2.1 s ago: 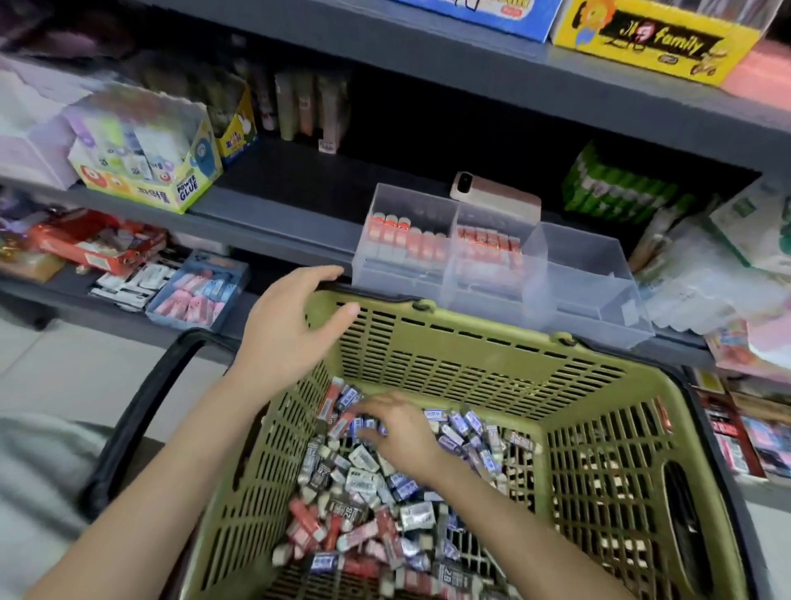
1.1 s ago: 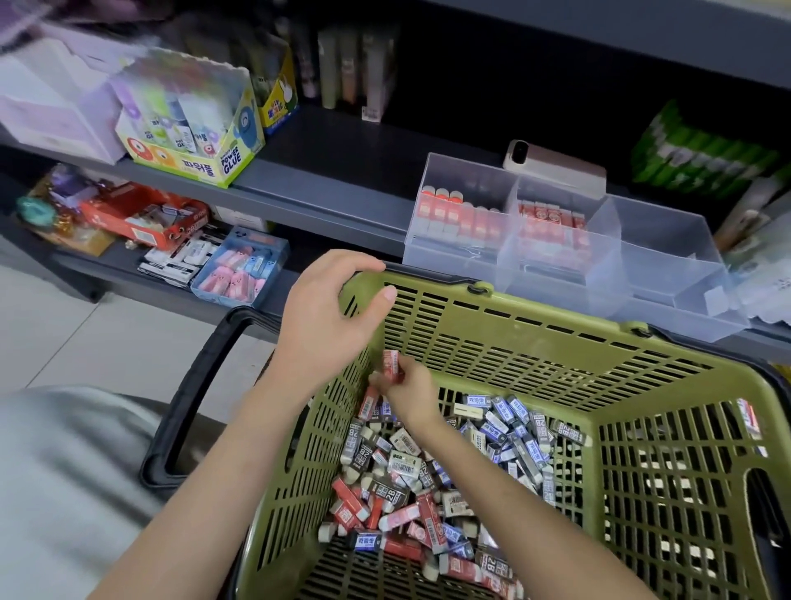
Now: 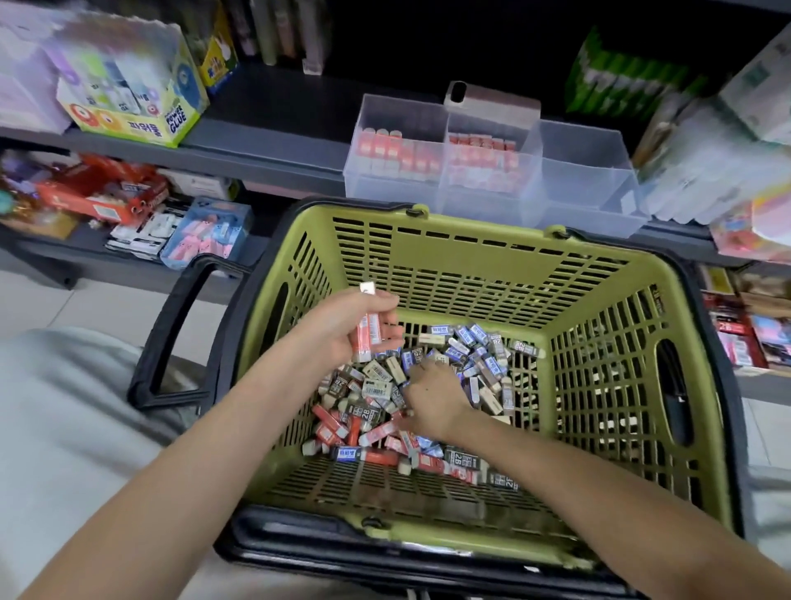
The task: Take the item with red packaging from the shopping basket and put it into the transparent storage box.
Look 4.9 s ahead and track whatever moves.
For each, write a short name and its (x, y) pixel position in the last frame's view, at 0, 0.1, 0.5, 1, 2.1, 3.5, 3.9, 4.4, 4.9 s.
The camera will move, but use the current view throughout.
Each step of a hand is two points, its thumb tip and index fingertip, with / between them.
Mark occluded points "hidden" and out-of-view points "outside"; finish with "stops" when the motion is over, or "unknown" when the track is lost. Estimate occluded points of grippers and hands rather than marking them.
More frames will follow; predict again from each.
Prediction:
red and white eraser: hidden hidden hidden (416, 379) (407, 362) hidden hidden hidden hidden
red and white eraser: hidden hidden hidden hidden (451, 427) (396, 312) (386, 309) hidden hidden
bunch of red and white erasers: hidden hidden hidden hidden (399, 367) (381, 312) (373, 309) (394, 269) (381, 173)
red and white eraser: hidden hidden hidden hidden hidden hidden (428, 406) (447, 307) (509, 152)
left hand: (400, 308)/(396, 307) (407, 308)/(400, 310) (413, 304)/(399, 309) (420, 302)/(402, 315) (447, 352)/(432, 354) (415, 286)/(407, 291) (410, 289)/(394, 284) (433, 248)/(423, 241) (405, 146)/(394, 137)
right hand: (392, 420)/(418, 404) (392, 420)/(410, 407) (387, 429)/(395, 406) (405, 373)/(410, 366) (461, 434)/(466, 436) (378, 466)/(399, 458) (405, 384)/(402, 392) (423, 279)/(415, 274) (498, 145)/(502, 126)

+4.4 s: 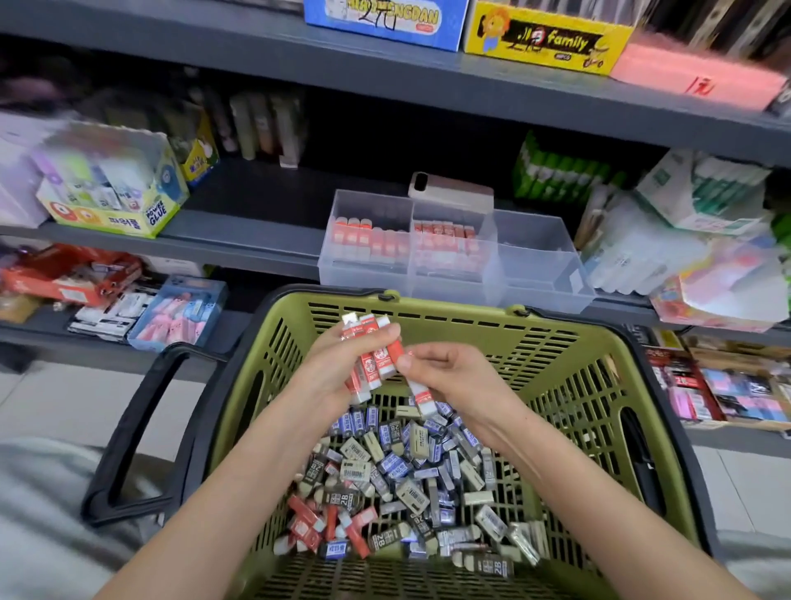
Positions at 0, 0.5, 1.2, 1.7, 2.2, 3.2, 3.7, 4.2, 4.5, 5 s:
bunch of red and white erasers: (368, 355) (353, 268) (360, 243) (359, 245) (358, 245) (292, 235) (295, 236) stops
red and white eraser: (420, 393) (467, 250) (473, 234) stops
left hand: (404, 336)/(395, 326) (374, 246)/(364, 236) (382, 229)/(370, 213) (380, 229)/(368, 218) (389, 226)/(368, 217) (302, 201)/(298, 204) (309, 204)/(303, 206) (314, 208)/(306, 209) (316, 208)/(308, 209) (307, 202)/(302, 209)
right hand: (395, 367)/(389, 360) (456, 243)/(459, 229) (486, 225)/(493, 227) (470, 231)/(485, 235) (471, 226)/(490, 257) (380, 217)/(414, 217) (373, 223)/(405, 237) (380, 224)/(404, 239) (378, 227)/(401, 241) (315, 228)/(330, 242)

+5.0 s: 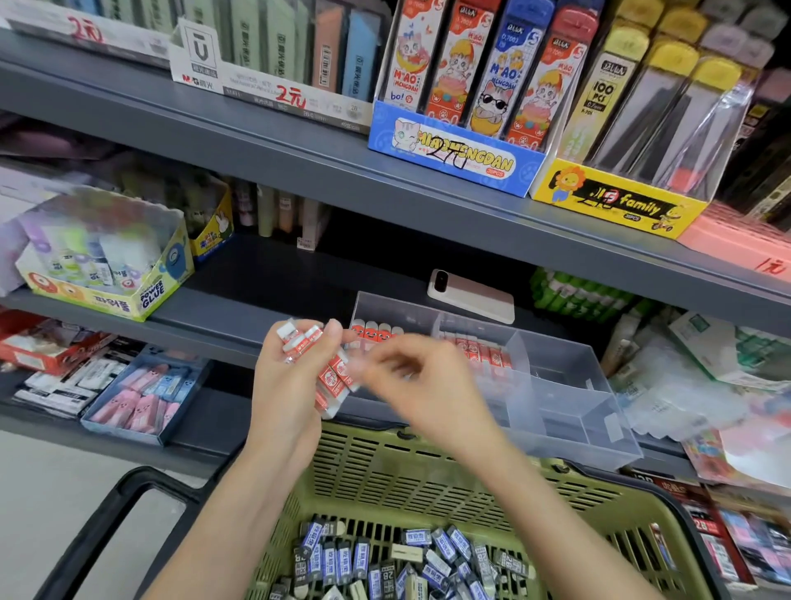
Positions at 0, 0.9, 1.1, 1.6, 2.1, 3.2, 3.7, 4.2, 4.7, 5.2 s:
bunch of red and white erasers: (319, 365) (339, 374) (339, 373) (343, 381) (352, 386) (356, 389) hidden hidden hidden hidden
red and white eraser: hidden hidden hidden hidden hidden (362, 365) (425, 335) (464, 340) stops
red and white eraser: hidden hidden hidden hidden hidden (349, 423) (353, 426) (360, 376) (372, 370) (508, 339)
left hand: (337, 325)/(327, 324) (359, 330)/(353, 335) (360, 331)/(353, 337) (321, 315)/(357, 339) (334, 320)/(358, 355) (365, 333)/(396, 334) (368, 334)/(391, 343) (363, 356)/(370, 330) (365, 344)/(386, 340) (414, 390)/(408, 358)
right hand: (344, 361)/(357, 374) (459, 328)/(471, 322) (449, 344)/(448, 341) (347, 363)/(352, 352) (343, 382)/(354, 374) (438, 312)/(436, 322) (425, 340)/(417, 339) (452, 339)/(473, 349) (374, 396)/(377, 407) (516, 312)/(526, 311)

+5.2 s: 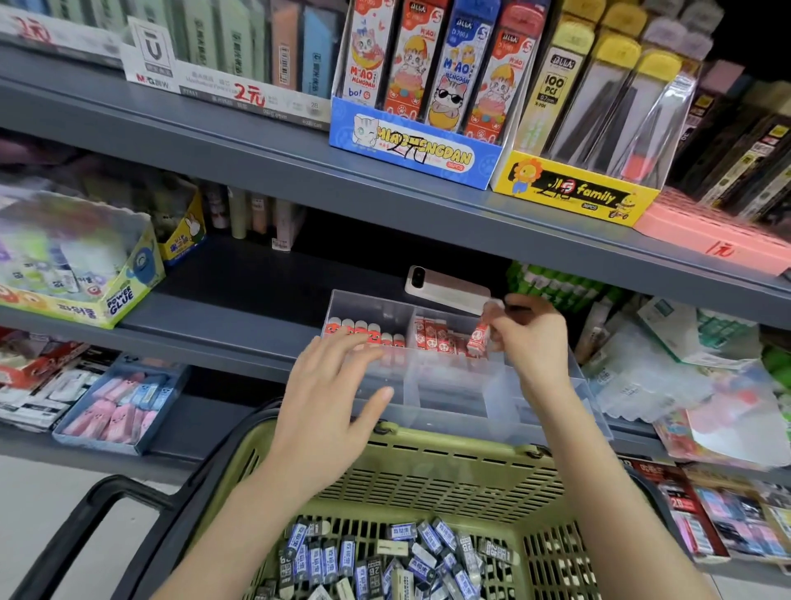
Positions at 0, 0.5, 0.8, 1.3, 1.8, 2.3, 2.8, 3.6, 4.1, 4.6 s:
red and white eraser: (482, 332) (472, 343) (472, 358) stops
left hand: (387, 384)/(382, 354) (385, 399)/(373, 375) (385, 400)/(370, 378) (296, 499)/(296, 473) (261, 542)/(270, 519) (254, 536)/(264, 517) (255, 544)/(264, 521) (247, 544)/(283, 540) (316, 590)/(300, 548) (276, 548)/(277, 545)
right hand: (489, 304)/(499, 303) (452, 337)/(451, 338) (441, 418)/(442, 418) outside (339, 596)/(352, 564) outside/(338, 579) outside outside outside outside

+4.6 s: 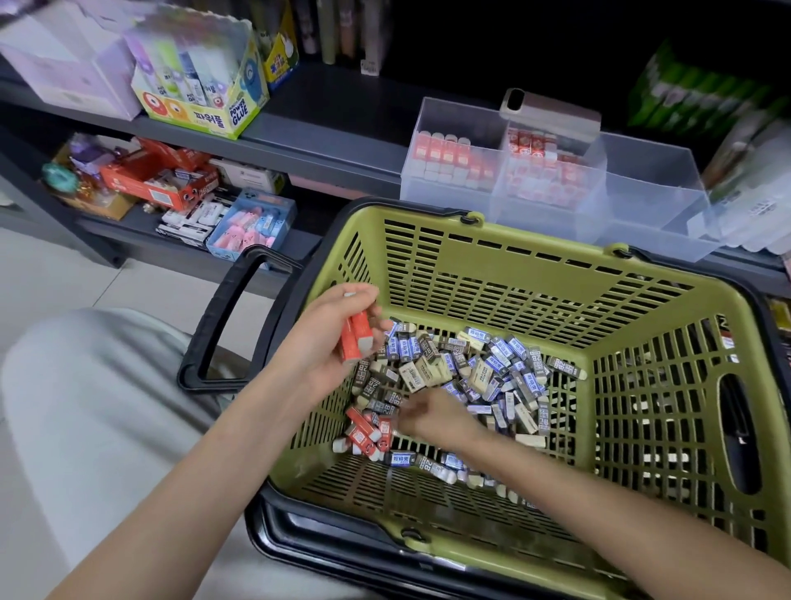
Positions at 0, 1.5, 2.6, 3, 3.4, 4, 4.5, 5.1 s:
bunch of short red erasers: hidden (349, 315) (483, 219) (416, 140) (405, 103) (403, 113) stops
short red eraser: hidden hidden (540, 127) (542, 106) (491, 130) (479, 150) (465, 140) (465, 140)
left hand: (378, 295)/(379, 292) (371, 276)/(379, 269) (505, 165)/(534, 184) (411, 86)/(444, 80) (399, 47)/(423, 46) (393, 63)/(422, 56) (397, 61)/(427, 60) (404, 60)/(433, 77)
right hand: (390, 425)/(393, 425) (366, 409)/(374, 413) (536, 138)/(513, 149) (535, 108)/(535, 107) (480, 125)/(494, 108) (477, 132)/(475, 131) (469, 87)/(458, 90) (420, 122)/(410, 101)

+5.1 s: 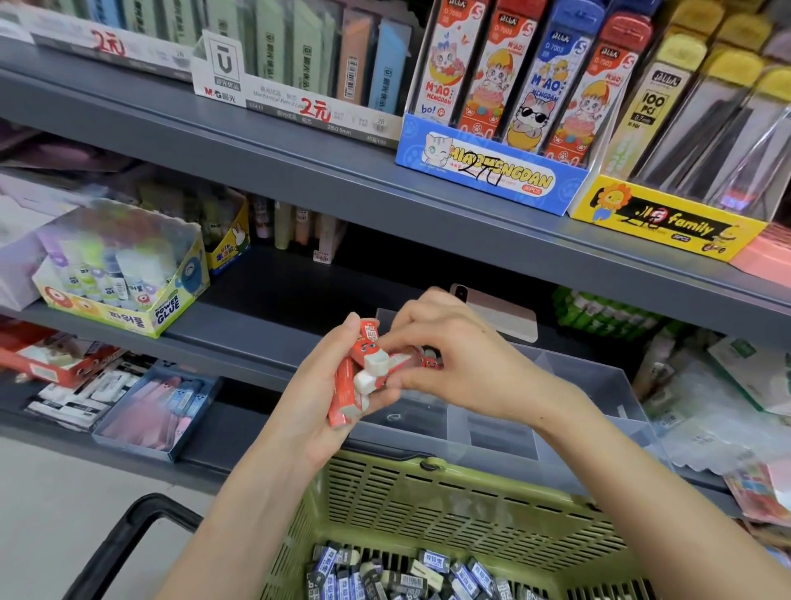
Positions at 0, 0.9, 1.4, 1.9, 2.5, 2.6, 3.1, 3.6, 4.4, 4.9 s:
bunch of short red erasers: (361, 371) (352, 374) (350, 376) (341, 375) (320, 369) (322, 369) (318, 389) (317, 385) (324, 383) (305, 386)
short red eraser: (395, 360) (446, 355) (445, 363) hidden hidden hidden hidden hidden hidden hidden
short red eraser: hidden hidden hidden (365, 356) (390, 343) (380, 346) stops
short red eraser: hidden hidden hidden hidden (325, 347) (327, 344) (343, 329) (413, 341) (399, 346) (391, 349)
short red eraser: hidden hidden hidden hidden hidden hidden hidden hidden (337, 383) (427, 344)
left hand: (363, 316)/(393, 329) (353, 320)/(366, 325) (357, 322)/(369, 331) (354, 322)/(358, 319) (321, 324)/(333, 322) (319, 321)/(334, 319) (322, 317)/(335, 307) (331, 332)/(337, 319) (333, 355)/(341, 293) (307, 336)/(306, 333)
right hand: (377, 374)/(367, 345) (442, 344)/(438, 329) (436, 338)/(436, 338) (361, 360)/(371, 342) (392, 326)/(394, 326) (380, 331)/(392, 325) (374, 307)/(371, 351) (421, 324)/(417, 330) (327, 364)/(330, 387) (428, 314)/(435, 339)

